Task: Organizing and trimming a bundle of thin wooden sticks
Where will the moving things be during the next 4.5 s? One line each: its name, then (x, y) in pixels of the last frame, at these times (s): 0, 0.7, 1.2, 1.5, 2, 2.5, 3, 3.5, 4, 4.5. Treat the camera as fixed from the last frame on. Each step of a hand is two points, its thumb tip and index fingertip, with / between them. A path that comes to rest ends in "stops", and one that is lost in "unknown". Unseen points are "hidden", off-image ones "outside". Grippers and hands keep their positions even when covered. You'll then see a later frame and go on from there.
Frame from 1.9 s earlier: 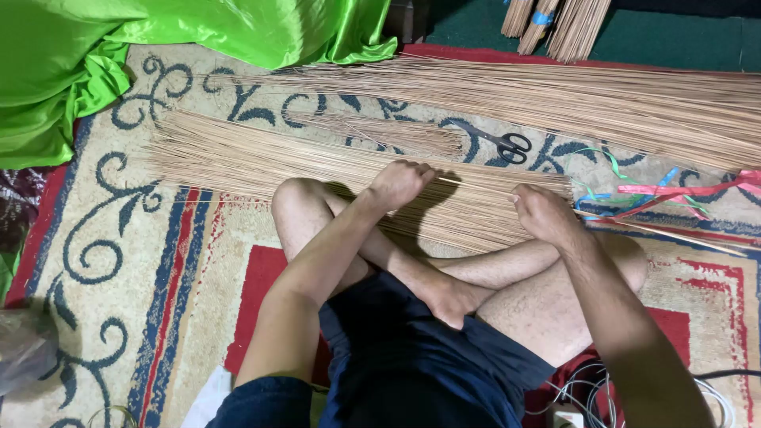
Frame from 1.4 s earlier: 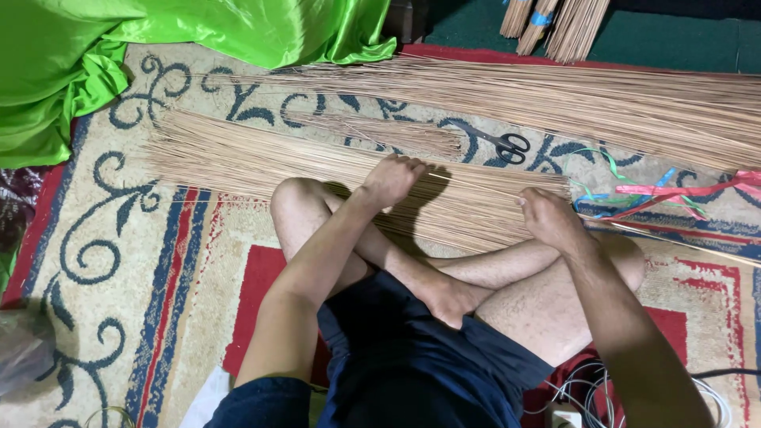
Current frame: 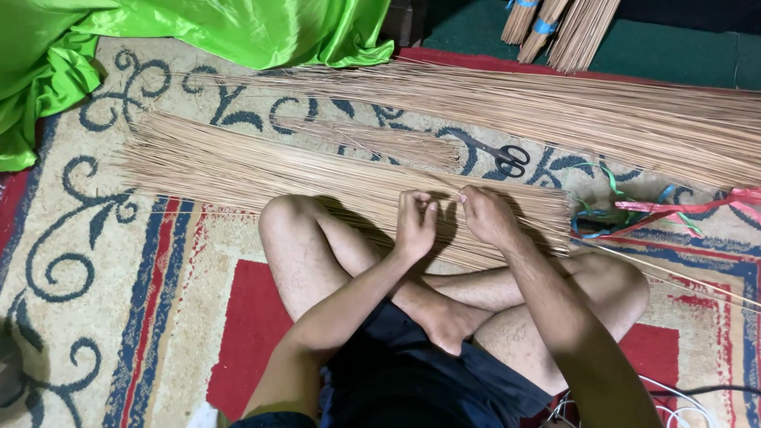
black-handled scissors: (496, 153) (494, 146) (495, 145) (471, 132) (431, 130) (422, 131) (420, 130) (425, 139) (433, 117) (489, 145)
pair of thin wooden sticks: (559, 234) (536, 215) (517, 212) (517, 213) (511, 218) (508, 216) (510, 216) (514, 220) stops
left hand: (433, 206)/(428, 197) (413, 169)/(412, 159) (413, 165)/(411, 153) (416, 164)/(417, 153) (419, 164)/(420, 151) (422, 165)/(423, 149) (422, 164)/(422, 149) (418, 167)/(420, 155) (422, 167)/(423, 157) (417, 166)/(417, 156)
right hand: (464, 201)/(459, 199) (495, 156)/(494, 159) (510, 166)/(519, 161) (477, 164)/(500, 155) (441, 148)/(457, 143) (444, 141)/(453, 135) (437, 142)/(452, 133) (445, 153)/(458, 138) (448, 129)/(468, 136) (506, 152)/(511, 148)

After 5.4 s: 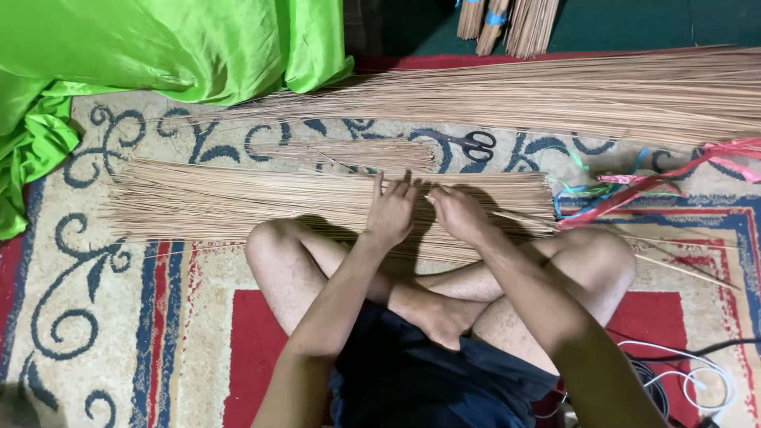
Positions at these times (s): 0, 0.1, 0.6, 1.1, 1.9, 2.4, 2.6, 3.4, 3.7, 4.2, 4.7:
pair of thin wooden sticks: (535, 222) (534, 225) (509, 207) (462, 202) (410, 204) hidden hidden hidden hidden hidden hidden
left hand: (405, 210)/(421, 182) (408, 210)/(418, 194) (376, 200)/(374, 192) (376, 204)/(381, 195) (378, 214)/(383, 207) (372, 215)/(377, 208) (376, 214)/(380, 207) (312, 152)/(296, 125) (304, 144)/(296, 118) (300, 140)/(299, 119) (305, 145)/(299, 145)
right hand: (434, 204)/(432, 203) (434, 209)/(431, 208) (473, 211)/(473, 210) (469, 210)/(468, 204) (466, 213)/(463, 207) (459, 213)/(459, 210) (457, 214)/(458, 210) (375, 182)/(373, 172) (376, 180)/(374, 171) (381, 182)/(379, 173) (424, 145)/(425, 141)

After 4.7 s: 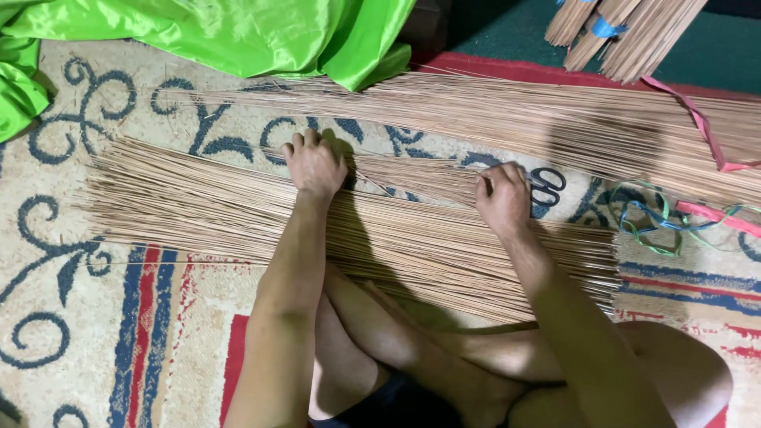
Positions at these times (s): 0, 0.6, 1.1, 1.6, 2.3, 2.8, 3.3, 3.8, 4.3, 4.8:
long thin wooden sticks: hidden (460, 136) (455, 141) (493, 204) (436, 242) (366, 231) (383, 247) (400, 240) (405, 238) (396, 239)
left hand: (335, 156)/(327, 153) (410, 152)/(407, 147) (405, 164)/(402, 161) (464, 248)/(487, 205) (444, 268)/(448, 263) (421, 257)/(432, 248) (484, 282)/(488, 279) (492, 273)/(500, 269) stops
right hand: (481, 181)/(483, 177) (487, 149)/(489, 141) (494, 150)/(497, 146) (505, 221)/(503, 215) (533, 266)/(534, 264) (557, 275)/(559, 270) (532, 282)/(529, 276) (613, 283)/(604, 273) stops

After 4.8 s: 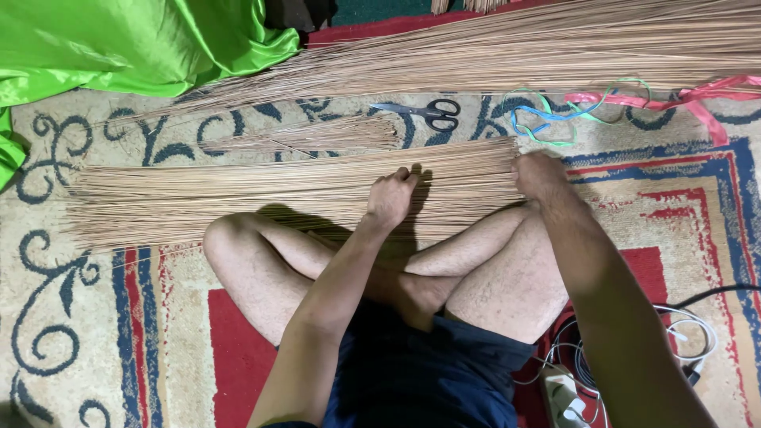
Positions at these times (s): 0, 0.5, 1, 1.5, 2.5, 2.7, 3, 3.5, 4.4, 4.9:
long thin wooden sticks: (321, 185) (320, 170) (290, 158) (290, 193) (283, 195) (276, 185) (285, 186) (284, 184) (376, 188) (432, 187)
left hand: (404, 191)/(413, 188) (393, 170)/(399, 169) (381, 148)/(385, 149) (382, 177)/(379, 181) (388, 187)/(390, 190) (391, 191)/(394, 196) (364, 203)/(373, 203) (382, 194)/(385, 193) (380, 200)/(385, 196) (355, 197)/(360, 194)
right hand: (517, 179)/(513, 175) (519, 167)/(512, 153) (516, 138)/(522, 124) (509, 148)/(515, 140) (451, 169)/(455, 146) (417, 189)/(413, 184) (437, 195)/(430, 192) (415, 199)/(408, 181) (404, 199)/(403, 197) (440, 195)/(440, 191)

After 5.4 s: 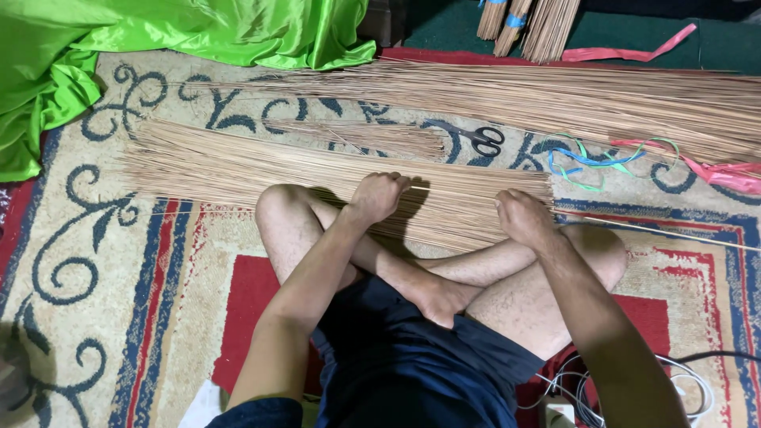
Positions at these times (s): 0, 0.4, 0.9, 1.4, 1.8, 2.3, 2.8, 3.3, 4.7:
black-handled scissors: (472, 136) (472, 136) (472, 136) (472, 136) (472, 136) (471, 138) (475, 133) (422, 138) (419, 140)
long thin wooden sticks: (499, 201) (516, 213) (538, 221) (531, 218) (525, 204) (505, 192) (498, 193) stops
left hand: (399, 190)/(403, 190) (435, 200)/(437, 202) (410, 203)/(416, 203) (416, 195)/(409, 190) (409, 165)/(412, 152) (402, 167)/(402, 156) (407, 162)/(410, 151) (409, 165)/(412, 158) (412, 165)/(415, 155)
right hand: (500, 207)/(499, 206) (459, 206)/(458, 206) (473, 215)/(474, 219) (435, 185)/(432, 189) (428, 172)/(424, 182) (486, 149)/(490, 137) (477, 152)/(494, 143) (434, 150)/(447, 140) (436, 150)/(443, 136)

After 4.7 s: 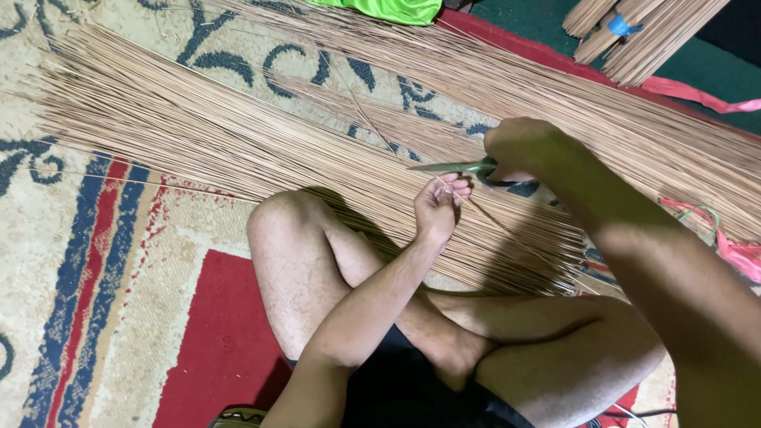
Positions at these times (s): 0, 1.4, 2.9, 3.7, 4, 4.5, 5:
black-handled scissors: (473, 168) (525, 160) stops
long thin wooden sticks: (547, 262) (563, 252) (515, 240) (486, 243) (441, 222) hidden hidden
left hand: (449, 186)/(455, 175) (402, 168)/(372, 155) (448, 230)/(449, 215) (442, 241)/(454, 234) (413, 228)/(427, 220) (409, 218)/(417, 213) (403, 213)/(407, 208)
right hand: (492, 188)/(502, 168) (518, 233)/(511, 230) (525, 251)/(524, 248) (516, 256)/(516, 251) (529, 255)/(527, 246) (519, 249)/(518, 243) (511, 245)/(511, 243)

